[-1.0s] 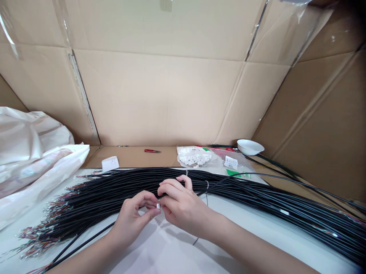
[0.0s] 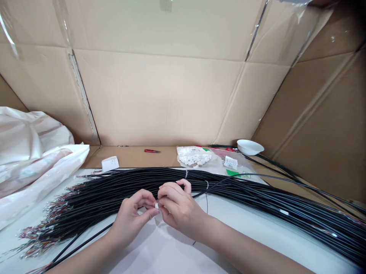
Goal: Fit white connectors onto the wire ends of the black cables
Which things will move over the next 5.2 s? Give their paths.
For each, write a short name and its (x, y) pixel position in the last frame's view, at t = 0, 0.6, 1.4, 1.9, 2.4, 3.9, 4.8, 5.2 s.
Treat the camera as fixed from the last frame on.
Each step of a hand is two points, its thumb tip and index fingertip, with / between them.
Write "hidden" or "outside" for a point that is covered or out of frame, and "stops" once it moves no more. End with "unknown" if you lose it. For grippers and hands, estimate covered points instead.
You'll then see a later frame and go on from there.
white connector: (157, 205) (157, 206) (159, 208) (160, 210) (160, 209) (160, 212) (160, 211) (157, 203)
left hand: (158, 208)/(155, 204) (158, 209)/(156, 205) (159, 210)/(156, 206) (160, 213)/(157, 208) (160, 213)/(158, 210) (161, 215)/(165, 210) (161, 213)/(164, 209) (158, 206)/(158, 203)
right hand: (164, 201)/(162, 208) (164, 201)/(163, 208) (162, 199)/(163, 206) (164, 202)/(164, 207) (167, 203)/(164, 209) (167, 216)/(171, 219) (166, 210)/(168, 217) (163, 202)/(163, 206)

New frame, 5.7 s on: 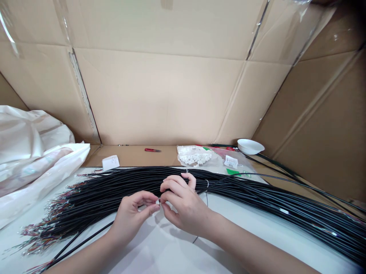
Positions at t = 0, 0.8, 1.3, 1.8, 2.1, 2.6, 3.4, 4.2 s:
black cable: (220, 180) (221, 181) (220, 181) (221, 181) (221, 180) (221, 182) (219, 184) (220, 192)
white connector: (158, 202) (156, 204) (157, 202) (157, 203) (157, 204) (156, 198) (155, 199) (150, 193)
left hand: (159, 205)/(158, 202) (158, 208)/(158, 204) (159, 207)/(157, 203) (159, 207)/(158, 204) (159, 208)/(158, 205) (157, 202)/(156, 195) (157, 193)/(153, 207) (151, 188)/(152, 195)
right hand: (166, 200)/(164, 204) (164, 201)/(162, 207) (165, 200)/(164, 204) (165, 198)/(164, 203) (164, 199)/(164, 205) (168, 200)/(164, 196) (162, 206)/(166, 209) (179, 203)/(174, 199)

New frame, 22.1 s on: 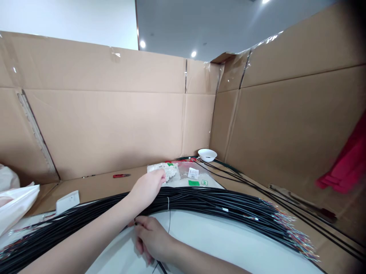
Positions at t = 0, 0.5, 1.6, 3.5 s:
black cable: (161, 266) (144, 263) (133, 250) hidden
left hand: (163, 178)/(163, 182) (105, 231)/(109, 245) (119, 233)/(116, 249) (115, 238)/(114, 246)
right hand: (136, 228)/(128, 227) (122, 232)/(121, 229) (125, 229)/(131, 226) unknown

